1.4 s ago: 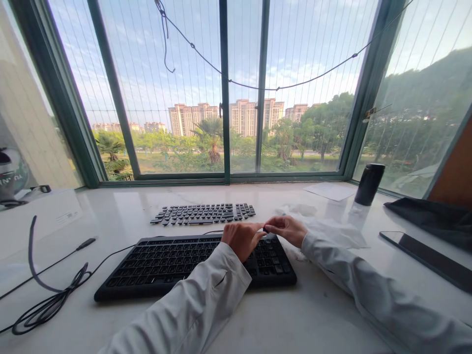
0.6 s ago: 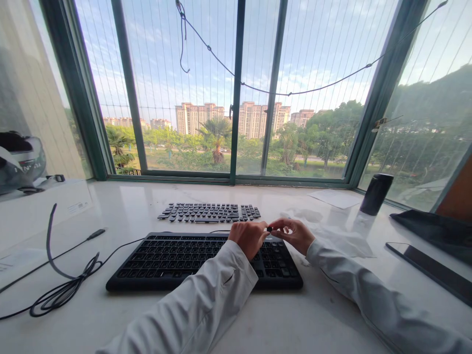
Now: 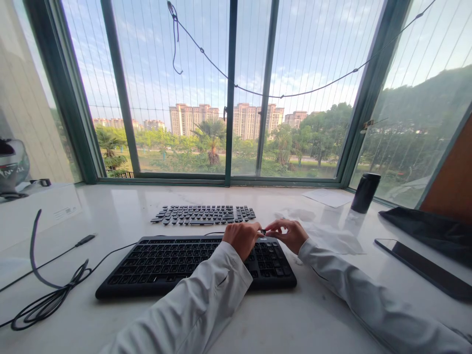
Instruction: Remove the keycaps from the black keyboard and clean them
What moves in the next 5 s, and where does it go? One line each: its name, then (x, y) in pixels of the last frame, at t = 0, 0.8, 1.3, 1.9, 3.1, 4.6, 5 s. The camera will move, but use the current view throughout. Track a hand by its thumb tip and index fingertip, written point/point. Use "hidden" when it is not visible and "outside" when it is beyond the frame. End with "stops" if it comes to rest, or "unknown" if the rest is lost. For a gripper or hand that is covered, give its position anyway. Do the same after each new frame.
black keycap: (263, 231) (263, 231) (263, 231) (263, 231) (264, 242) (264, 242) (265, 246)
left hand: (264, 234)/(259, 231) (264, 234)/(259, 232) (264, 232)/(259, 231) (263, 232)/(259, 233) (264, 243)/(258, 244) (261, 246)/(254, 251) (265, 247)/(259, 249)
right hand: (266, 232)/(266, 231) (266, 233)/(266, 231) (265, 233)/(266, 231) (265, 233)/(266, 231) (266, 242)/(265, 241) (265, 246)/(264, 242) (269, 248)/(268, 249)

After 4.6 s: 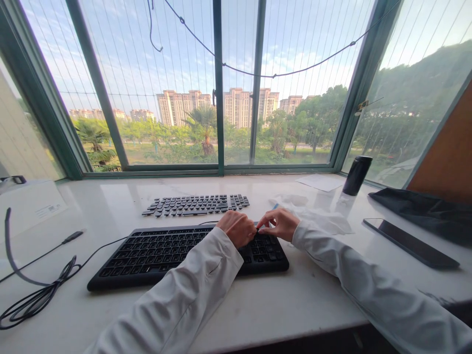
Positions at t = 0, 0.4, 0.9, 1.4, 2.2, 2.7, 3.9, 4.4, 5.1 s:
black keycap: hidden hidden hidden hidden hidden hidden (261, 215) (259, 220) (258, 235)
left hand: (254, 232)/(248, 237) (257, 233)/(252, 235) (257, 234)/(250, 237) (255, 231)/(248, 232) (241, 222)/(239, 222) (241, 222)/(239, 223) (259, 226)/(257, 214) (261, 223)/(257, 220) unknown
right hand: (259, 232)/(258, 228) (262, 233)/(261, 234) (262, 236)/(267, 240) (261, 229)/(265, 234) (265, 207)/(265, 210) (246, 193)/(248, 192) (262, 216)/(260, 215) (262, 223)/(258, 221) (260, 238)/(258, 234)

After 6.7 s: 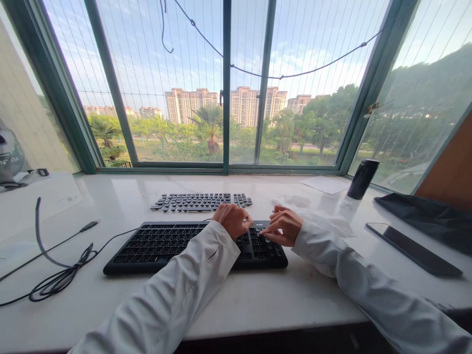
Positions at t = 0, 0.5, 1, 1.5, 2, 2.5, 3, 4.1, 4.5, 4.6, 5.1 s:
black keycap: hidden hidden (250, 199) (250, 198) (257, 202) (262, 214) (263, 220) (261, 237) stops
left hand: (250, 217)/(244, 220) (245, 213)/(240, 218) (246, 215)/(243, 216) (245, 213)/(242, 216) (247, 213)/(243, 216) (263, 223)/(262, 219) (259, 221)/(260, 219) (258, 238)/(259, 238) (255, 238)/(254, 243) (255, 238)/(250, 243) (256, 239)/(248, 243)
right hand: (266, 233)/(262, 235) (258, 196)/(259, 197) (250, 197)/(251, 197) (248, 199)/(250, 198) (255, 201)/(256, 200) (262, 213)/(263, 216) (264, 218)/(264, 220) (264, 241)/(261, 238) (265, 243)/(263, 239) stops

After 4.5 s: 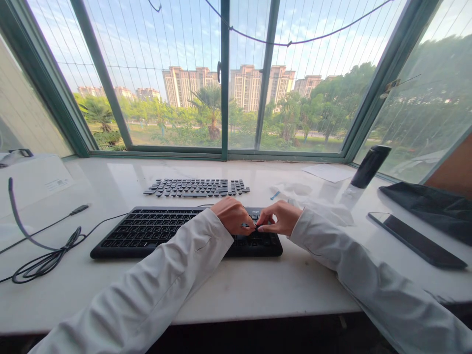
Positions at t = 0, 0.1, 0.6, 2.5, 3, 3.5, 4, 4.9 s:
black keycap: hidden hidden hidden hidden hidden hidden (251, 184) (260, 210)
left hand: (250, 227)/(249, 231) (250, 226)/(245, 231) (251, 227)/(242, 231) (247, 229)/(244, 232) (242, 208)/(238, 210) (239, 201)/(233, 205) (239, 200)/(234, 204) (260, 217)/(259, 212)

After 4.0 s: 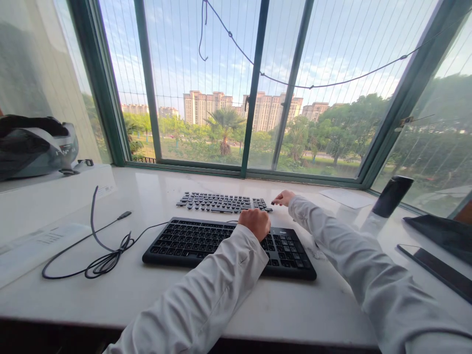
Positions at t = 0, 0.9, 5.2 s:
black keycap: (273, 204) (291, 231) (291, 255)
left hand: (269, 219)/(263, 223) (292, 238)/(289, 233) (289, 255)/(281, 256)
right hand: (271, 203)/(274, 204) (293, 231)/(291, 234) (296, 258)/(295, 260)

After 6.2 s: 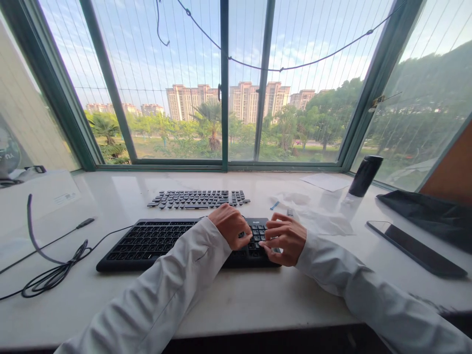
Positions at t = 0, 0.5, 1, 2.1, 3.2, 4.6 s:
black keycap: hidden hidden (247, 202) (263, 229) (256, 249) (256, 252)
left hand: (250, 235)/(245, 238) (236, 207)/(229, 210) (234, 204)/(229, 209) (258, 230)/(257, 225) (252, 251)/(256, 250) (253, 253)/(254, 250)
right hand: (266, 246)/(267, 250) (260, 210)/(261, 214) (249, 201)/(250, 200) (264, 230)/(263, 231) (261, 251)/(261, 250) (263, 254)/(260, 254)

